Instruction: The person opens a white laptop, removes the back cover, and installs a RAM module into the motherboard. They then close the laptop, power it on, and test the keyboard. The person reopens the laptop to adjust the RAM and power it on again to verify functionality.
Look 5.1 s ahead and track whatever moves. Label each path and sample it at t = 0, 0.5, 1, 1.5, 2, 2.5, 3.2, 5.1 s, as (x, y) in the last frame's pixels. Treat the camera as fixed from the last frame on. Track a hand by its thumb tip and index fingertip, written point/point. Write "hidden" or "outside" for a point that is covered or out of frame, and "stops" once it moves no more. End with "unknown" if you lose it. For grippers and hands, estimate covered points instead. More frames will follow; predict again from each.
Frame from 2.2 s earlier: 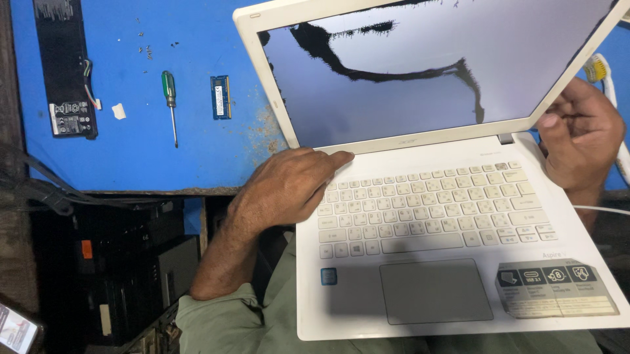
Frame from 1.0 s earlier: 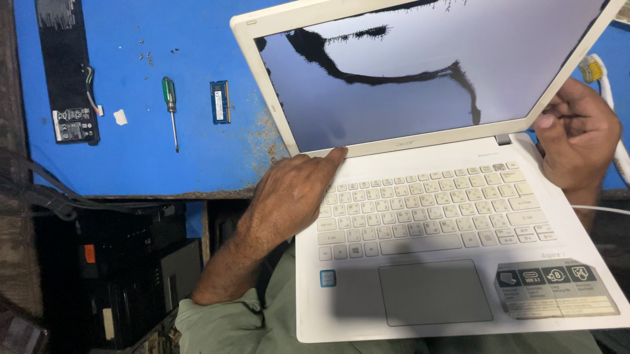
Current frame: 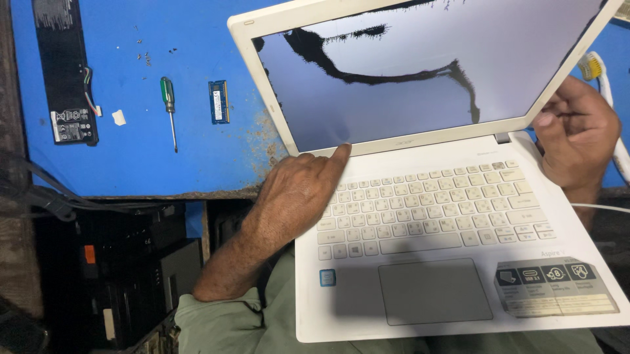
white laptop: (413, 159) (415, 158) (413, 157) (415, 157) (411, 159) (413, 155) (442, 144) (427, 67)
left hand: (329, 169)/(339, 145) (274, 165)/(282, 148) (281, 190)/(289, 179) (280, 191)/(285, 187) (291, 264)/(289, 224) (283, 240)/(292, 211) (280, 161)/(284, 158) (223, 104)/(197, 102)
right hand: (537, 111)/(538, 79) (541, 108)/(542, 78) (536, 109)/(538, 78) (538, 112)/(536, 78) (545, 108)/(579, 62) (556, 95)/(561, 49) outside/(623, 40) unknown

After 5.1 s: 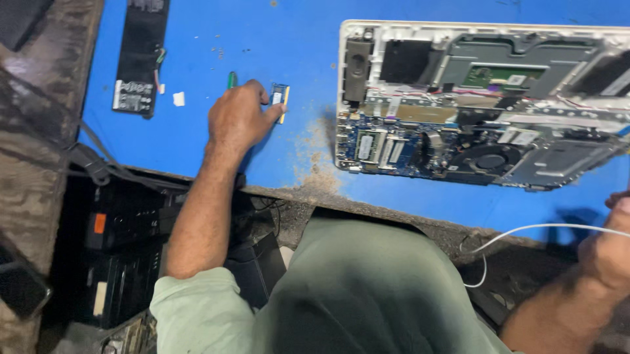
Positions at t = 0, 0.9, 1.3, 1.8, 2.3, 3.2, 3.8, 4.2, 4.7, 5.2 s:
blue RAM module: (279, 101) (374, 207) (387, 207) (394, 199) (399, 203) (413, 155) stops
black power cable with plug: hidden hidden (342, 203) (357, 203) (363, 209) (315, 135) (315, 136) (316, 136) (318, 137) (320, 139)
left hand: (285, 109)/(262, 102) (370, 209)/(373, 189) (372, 210)/(374, 188) (388, 209)/(384, 208) (389, 211)/(386, 200) (339, 126)/(338, 120) (339, 126)/(338, 120) (341, 126)/(340, 121) (343, 126)/(344, 119) (344, 127)/(350, 116)

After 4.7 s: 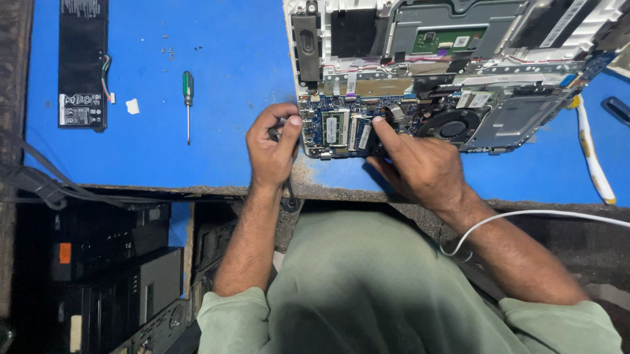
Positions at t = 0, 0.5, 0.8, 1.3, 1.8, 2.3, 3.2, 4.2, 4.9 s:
black power cable with plug: (274, 134) (276, 135) (278, 140) (281, 142) (284, 145) (285, 144) (283, 144) (276, 143) (278, 165)
left hand: (297, 118)/(298, 112) (297, 119)/(302, 108) (299, 122)/(298, 106) (299, 124)/(296, 102) (301, 126)/(300, 104) (302, 125)/(299, 104) (301, 126)/(298, 104) (295, 125)/(295, 115) (296, 155)/(282, 133)
right hand: (373, 154)/(378, 117) (375, 138)/(383, 121) (377, 145)/(380, 128) (376, 146)/(377, 125) (376, 139)/(371, 121) (378, 138)/(376, 118) (372, 146)/(384, 134) (363, 168)/(364, 151) (363, 179)/(372, 169)

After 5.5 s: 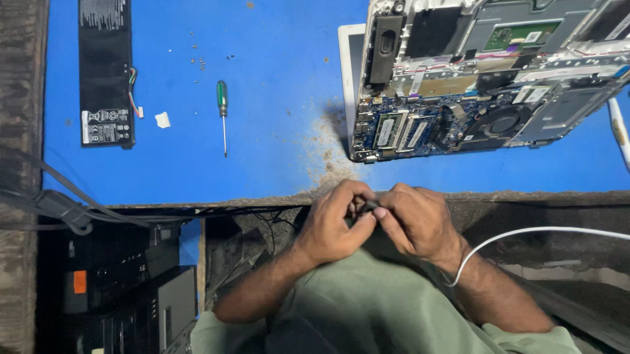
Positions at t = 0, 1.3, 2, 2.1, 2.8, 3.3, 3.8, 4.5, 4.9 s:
white laptop: (484, 83) (458, 83) (463, 84) (467, 84) (473, 98) stops
black-handled screwdriver: outside outside outside outside outside outside (618, 150) (397, 179) (402, 178)
black power cable with plug: (367, 206) (331, 155) (333, 158) (334, 158) (347, 158) (355, 158) stops
left hand: (372, 216)/(369, 194) (339, 163)/(326, 167) (341, 165)/(337, 167) (341, 165)/(337, 167) (334, 154)/(333, 144) (336, 143)/(334, 135) (335, 140)/(334, 120) (343, 150)/(360, 126) (342, 152)/(364, 131)
right hand: (377, 208)/(380, 204) (560, 139)/(585, 98) (561, 151)/(603, 102) (562, 152)/(604, 103) (614, 150)/outside outside (603, 169)/outside (388, 210)/(400, 209) (386, 213)/(397, 213)

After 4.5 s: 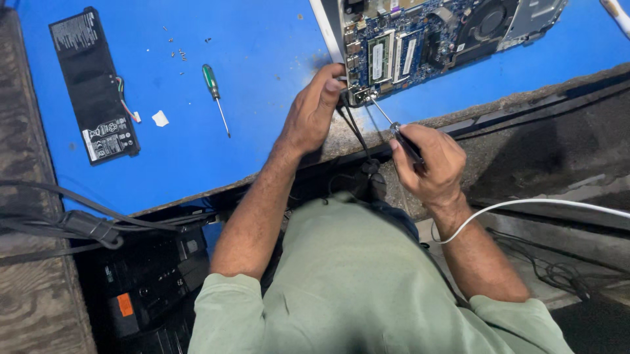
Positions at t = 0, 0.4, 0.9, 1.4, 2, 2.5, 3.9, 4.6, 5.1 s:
black-handled screwdriver: (397, 131) (395, 132) (390, 129) (393, 131) (384, 135) (384, 134) (380, 135) (544, 109) outside
left hand: (330, 83)/(343, 68) (330, 85)/(347, 72) (332, 88)/(351, 72) (335, 89)/(353, 72) (336, 87)/(351, 71) (338, 89)/(352, 72) (338, 92)/(349, 72) (310, 72)/(331, 51) (302, 56)/(330, 49)
right hand: (393, 138)/(405, 129) (392, 141)/(403, 132) (392, 144)/(394, 130) (387, 140)/(400, 128) (381, 146)/(388, 132) (380, 144)/(387, 131) (382, 145)/(382, 130) (530, 115)/(560, 105) outside

